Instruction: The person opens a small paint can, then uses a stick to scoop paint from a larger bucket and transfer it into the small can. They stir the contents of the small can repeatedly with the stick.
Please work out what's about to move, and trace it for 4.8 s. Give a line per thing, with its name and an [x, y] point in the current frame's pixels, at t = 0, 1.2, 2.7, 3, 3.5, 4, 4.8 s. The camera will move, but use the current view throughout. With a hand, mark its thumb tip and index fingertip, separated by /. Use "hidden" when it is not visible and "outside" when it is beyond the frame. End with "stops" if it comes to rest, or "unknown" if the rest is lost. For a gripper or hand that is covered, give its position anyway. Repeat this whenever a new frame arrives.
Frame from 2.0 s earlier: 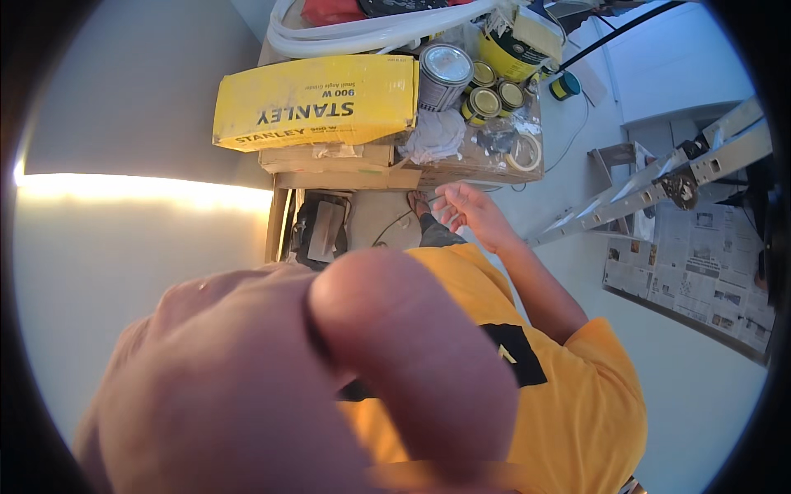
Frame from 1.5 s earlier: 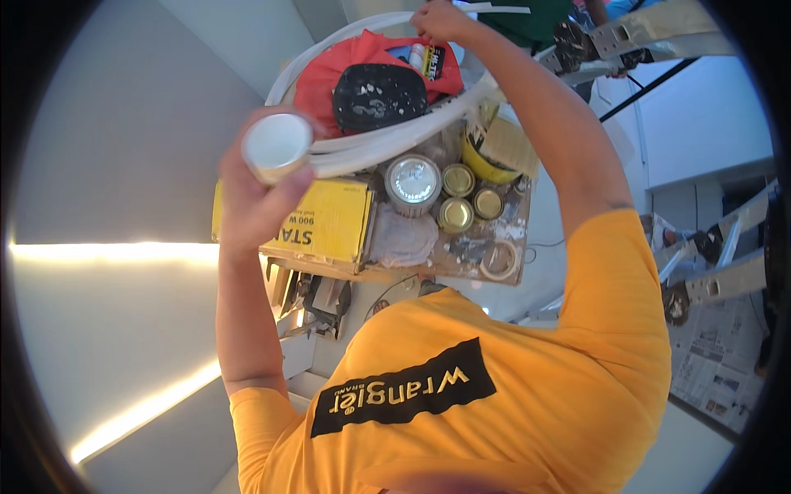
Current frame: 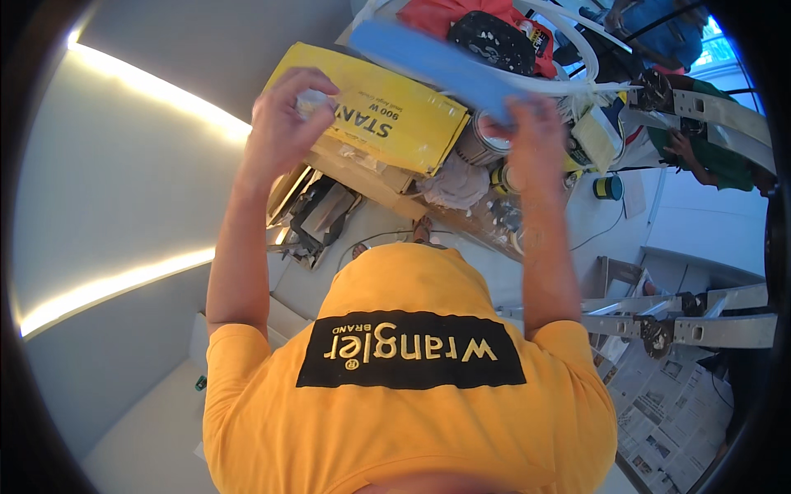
small white bottle with black and yellow label: [314, 106] hidden hidden hidden [326, 68] [292, 82] [267, 155]
blue plastic brush case: [439, 74] [384, 116] stops
blue plastic case lid: [439, 68] [394, 62] [424, 72] [425, 72] [424, 68] [402, 66] [365, 101]
thin black-handled paintbrush: hidden hidden hidden hidden [361, 48] [318, 55] [272, 124]
left hand: [328, 97]/[330, 80] [378, 163]/[365, 135] [344, 105]/[354, 94] [359, 116]/[365, 107] [360, 26]/[357, 34] [308, 37]/[313, 46] [263, 113]/[270, 122]
right hand: [510, 95]/[512, 92] [416, 92]/[413, 79] [445, 92]/[427, 88] [445, 89]/[424, 87] [447, 89]/[428, 88] [425, 103]/[421, 84] [389, 141]/[385, 105]

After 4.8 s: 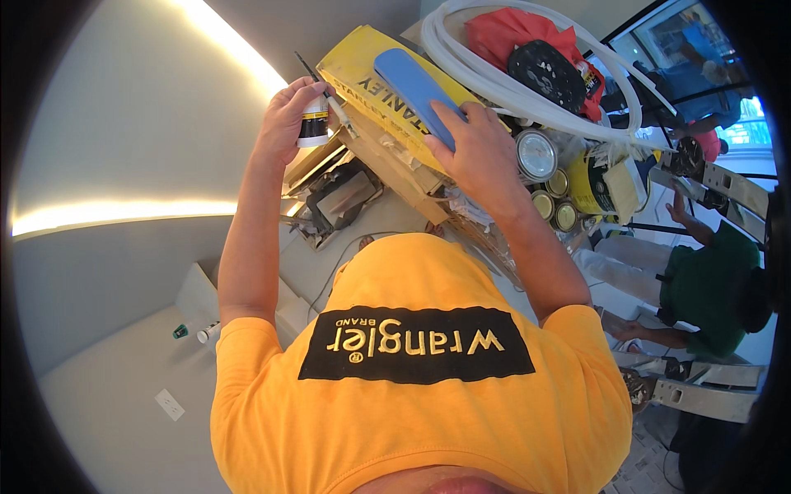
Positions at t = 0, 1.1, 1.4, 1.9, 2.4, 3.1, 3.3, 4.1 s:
small white bottle with black and yellow label: [313, 122] [337, 126] [344, 127] [381, 164] [393, 165] [364, 127] [365, 144] [332, 201]
blue plastic brush case: [418, 104] [418, 105] [421, 110] [418, 132] [451, 142] [422, 117] [426, 138] [424, 108]
blue plastic case lid: [420, 96] [422, 98] [424, 102] [420, 125] [453, 135] [427, 113] [433, 133] [430, 104]
thin black-handled paintbrush: [325, 94] [396, 91] [360, 94] [404, 127] [424, 133] [390, 100] [393, 118] [358, 188]
left hand: [320, 82]/[324, 92] [385, 112]/[377, 104] [362, 90]/[364, 94] [403, 121]/[402, 129] [426, 128]/[420, 132] [388, 94]/[391, 97] [395, 109]/[394, 114] [353, 177]/[352, 179]
right hand: [433, 140]/[438, 105] [439, 144]/[438, 106] [441, 151]/[451, 107] [426, 130]/[442, 124] [443, 105]/[453, 125] [447, 125]/[459, 144] [428, 115]/[446, 135] [419, 119]/[444, 103]

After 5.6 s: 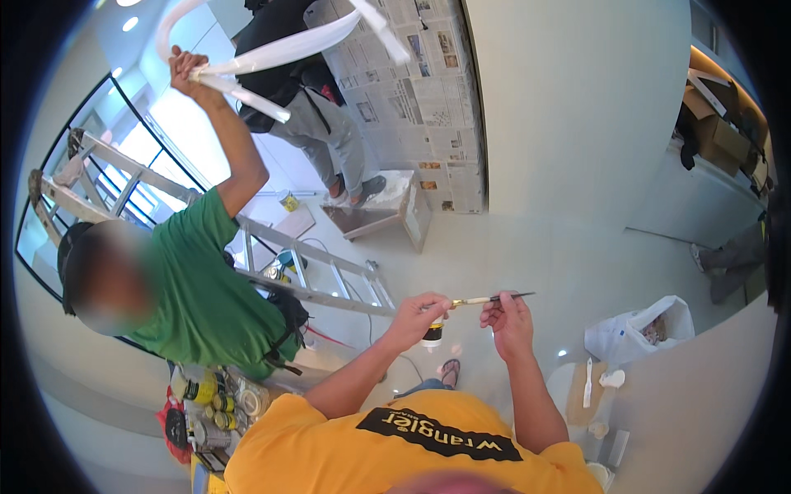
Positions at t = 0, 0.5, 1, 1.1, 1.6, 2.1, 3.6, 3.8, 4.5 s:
small white bottle with black and yellow label: [433, 331] [459, 249] [476, 235] [482, 238] [495, 247] [483, 266] [392, 252] [395, 234] [410, 156]
thin black-handled paintbrush: [488, 299] [504, 226] [523, 210] [527, 215] [537, 226] [519, 243] [414, 223] [415, 206] [425, 135]
left hand: [448, 310]/[451, 315] [463, 214]/[470, 219] [475, 199]/[483, 208] [480, 202]/[488, 211] [499, 210]/[506, 219] [489, 232]/[496, 240] [390, 225]/[397, 226] [395, 208]/[402, 209] [411, 139]/[416, 139]
right hand: [503, 296]/[493, 300] [510, 221]/[494, 221] [515, 205]/[499, 209] [519, 208]/[503, 212] [533, 220]/[520, 224] [520, 240]/[507, 243] [412, 220]/[403, 229] [415, 202]/[407, 211] [425, 133]/[420, 140]

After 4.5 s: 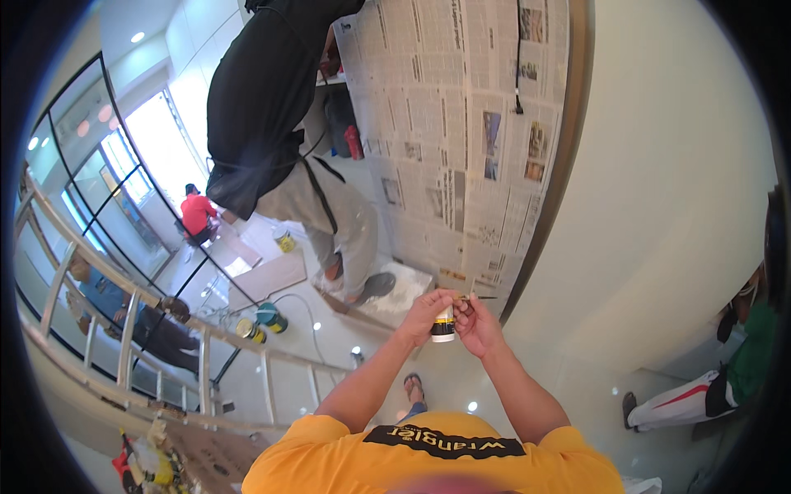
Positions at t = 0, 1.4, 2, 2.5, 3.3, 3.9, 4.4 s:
small white bottle with black and yellow label: [442, 325] [356, 297] [331, 369] [330, 375] [237, 265] [249, 214] [296, 99]
thin black-handled paintbrush: [472, 298] [347, 272] [298, 294] [326, 305] [275, 242] [318, 85] [335, 77]
left hand: [450, 298]/[457, 298] [337, 282]/[344, 279] [309, 364]/[321, 361] [327, 370]/[330, 376] [241, 262]/[241, 262] [251, 211]/[254, 210] [299, 95]/[302, 90]
right hand: [473, 293]/[463, 305] [349, 264]/[351, 275] [292, 302]/[294, 308] [322, 311]/[330, 312] [270, 246]/[271, 252] [312, 83]/[315, 81] [324, 75]/[334, 70]

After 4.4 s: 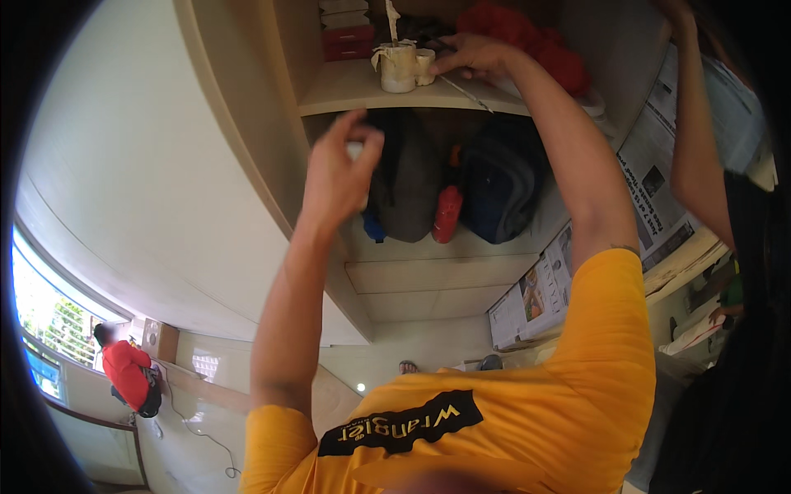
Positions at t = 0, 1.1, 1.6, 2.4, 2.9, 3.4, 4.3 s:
thin black-handled paintbrush: [457, 84] [380, 290] [324, 351] [309, 341] [234, 366] [256, 450] hidden
small paint-crusted can: [398, 68] [336, 348] [328, 374] [314, 364] [253, 392] [291, 461] [444, 485]
paint-covered stirring stick: [393, 21] [319, 313] [307, 367] [296, 349] [233, 378] [264, 470] outside
left hand: [378, 137]/[359, 115] [352, 360]/[332, 329] [344, 386]/[322, 358] [331, 375]/[312, 352] [274, 395]/[252, 388] [306, 445]/[290, 460] [435, 479]/[444, 486]
right hand: [428, 72]/[424, 59] [369, 323]/[362, 290] [317, 369]/[320, 358] [304, 354]/[309, 345] [236, 380]/[239, 376] [273, 463]/[272, 455] [402, 483]/[401, 482]

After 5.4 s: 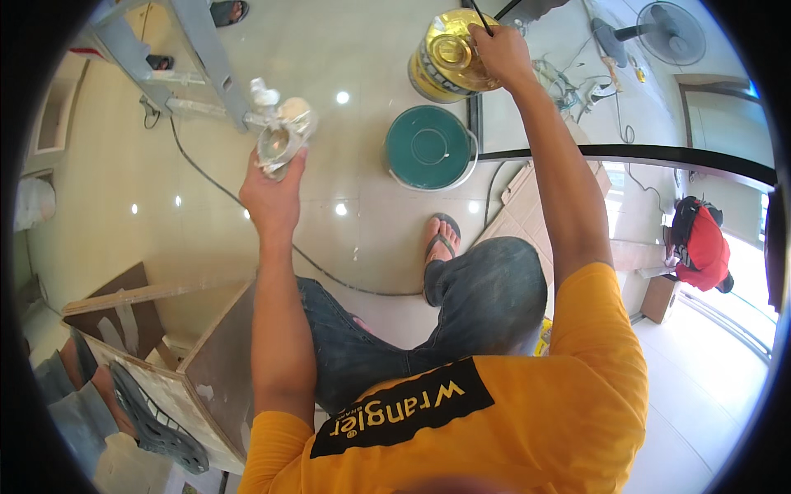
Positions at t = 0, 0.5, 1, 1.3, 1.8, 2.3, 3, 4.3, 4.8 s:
thin black-handled paintbrush: [484, 25] [667, 96] [537, 129] [521, 116] [501, 107] [516, 105] [488, 96] [372, 97] [350, 105]
small paint-crusted can: [276, 146] [204, 209] [271, 167] [322, 144] [383, 138] [390, 145] [351, 142] [329, 157] [323, 160]
paint-covered stirring stick: [265, 99] [175, 169] [267, 114] [325, 94] [389, 97] [379, 113] [336, 102] [316, 116] [312, 119]
large gold-topped thinner can: [455, 56] [514, 134] [461, 155] [463, 139] [474, 135] [469, 135] [453, 134] [376, 146] [361, 151]
left hand: [300, 151]/[276, 138] [232, 207]/[210, 195] [293, 179]/[263, 158] [346, 159]/[309, 136] [402, 149]/[371, 128] [404, 159]/[372, 129] [369, 157]/[336, 131] [340, 178]/[307, 150] [334, 181]/[303, 153]
right hand: [469, 30]/[479, 43] [613, 73]/[575, 115] [499, 118]/[493, 146] [482, 112]/[493, 138] [490, 121]/[500, 123] [509, 121]/[516, 109] [483, 111]/[492, 91] [387, 116]/[394, 93] [366, 119]/[374, 94]

